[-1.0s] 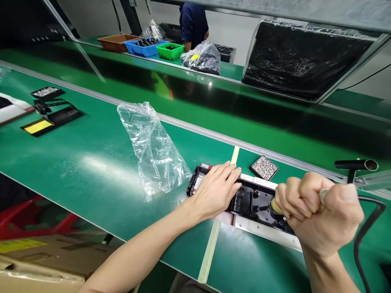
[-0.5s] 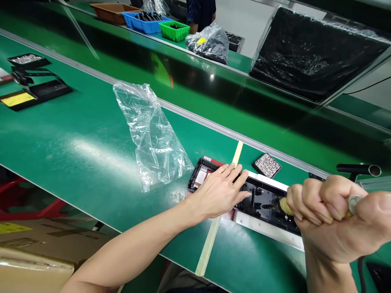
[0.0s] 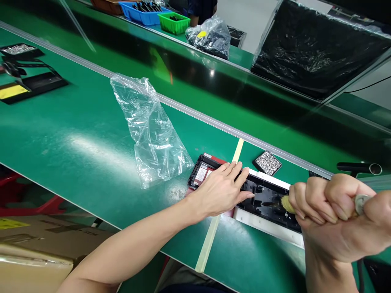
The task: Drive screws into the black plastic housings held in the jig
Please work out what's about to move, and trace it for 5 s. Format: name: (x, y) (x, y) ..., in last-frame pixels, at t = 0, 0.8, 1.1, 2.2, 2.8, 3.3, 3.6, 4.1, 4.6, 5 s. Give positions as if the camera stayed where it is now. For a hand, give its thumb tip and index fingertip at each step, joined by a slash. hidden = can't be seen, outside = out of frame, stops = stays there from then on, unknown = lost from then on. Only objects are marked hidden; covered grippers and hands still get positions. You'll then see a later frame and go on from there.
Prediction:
right hand: outside/(345, 216) (372, 188)/(344, 220) (370, 189)/(343, 221) (371, 182)/(336, 218) (360, 181)/(334, 218) (365, 182)/(335, 216) (367, 181)/(334, 216) (365, 182)/(335, 216) (368, 183)/(335, 216) (363, 183)/(335, 218)

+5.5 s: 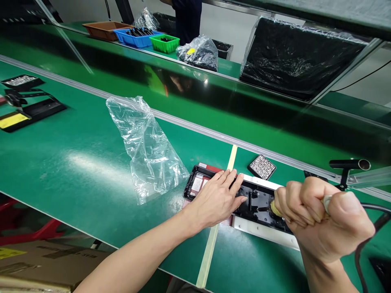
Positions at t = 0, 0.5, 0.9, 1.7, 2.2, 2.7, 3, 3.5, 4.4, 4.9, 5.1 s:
yellow-handled corded driver tool: (294, 207) (298, 207) (295, 204) (310, 209) (301, 206) (299, 207) (300, 208) (299, 207) (300, 210) (320, 198) (311, 191)
right hand: (332, 183)/(321, 218) (338, 186)/(329, 221) (338, 184)/(325, 219) (358, 184)/(351, 221) (342, 179)/(334, 217) (336, 180)/(332, 218) (337, 182)/(332, 219) (335, 182)/(332, 219) (340, 193)/(337, 228) (383, 170)/(367, 211) (362, 162)/(347, 199)

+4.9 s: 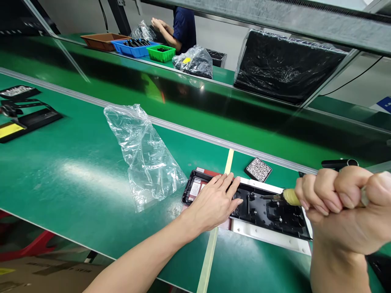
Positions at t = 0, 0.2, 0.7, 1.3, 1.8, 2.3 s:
yellow-handled corded driver tool: (310, 197) (302, 190) (293, 190) (286, 182) (289, 182) (306, 183)
left hand: (242, 202)/(239, 179) (241, 202)/(238, 179) (240, 201)/(239, 179) (239, 201)/(238, 178) (284, 157)/(278, 157) (335, 169)/(323, 167)
right hand: (361, 168)/(352, 207) (344, 162)/(334, 197) (323, 158)/(317, 196) (310, 150)/(298, 182) (306, 148)/(289, 181) (351, 167)/(286, 178)

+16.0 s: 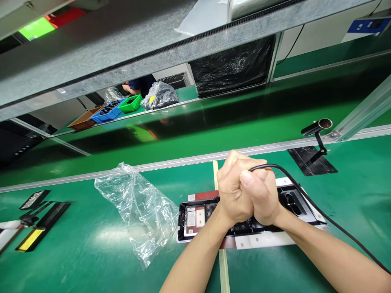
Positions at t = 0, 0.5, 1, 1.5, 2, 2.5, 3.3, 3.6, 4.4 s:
left hand: (261, 174)/(267, 168) (260, 174)/(267, 169) (262, 172)/(267, 168) (261, 173)/(267, 167) (263, 173)/(268, 168) (263, 173)/(267, 168) (264, 174)/(271, 168) (265, 173)/(269, 169) (252, 181)/(264, 146)

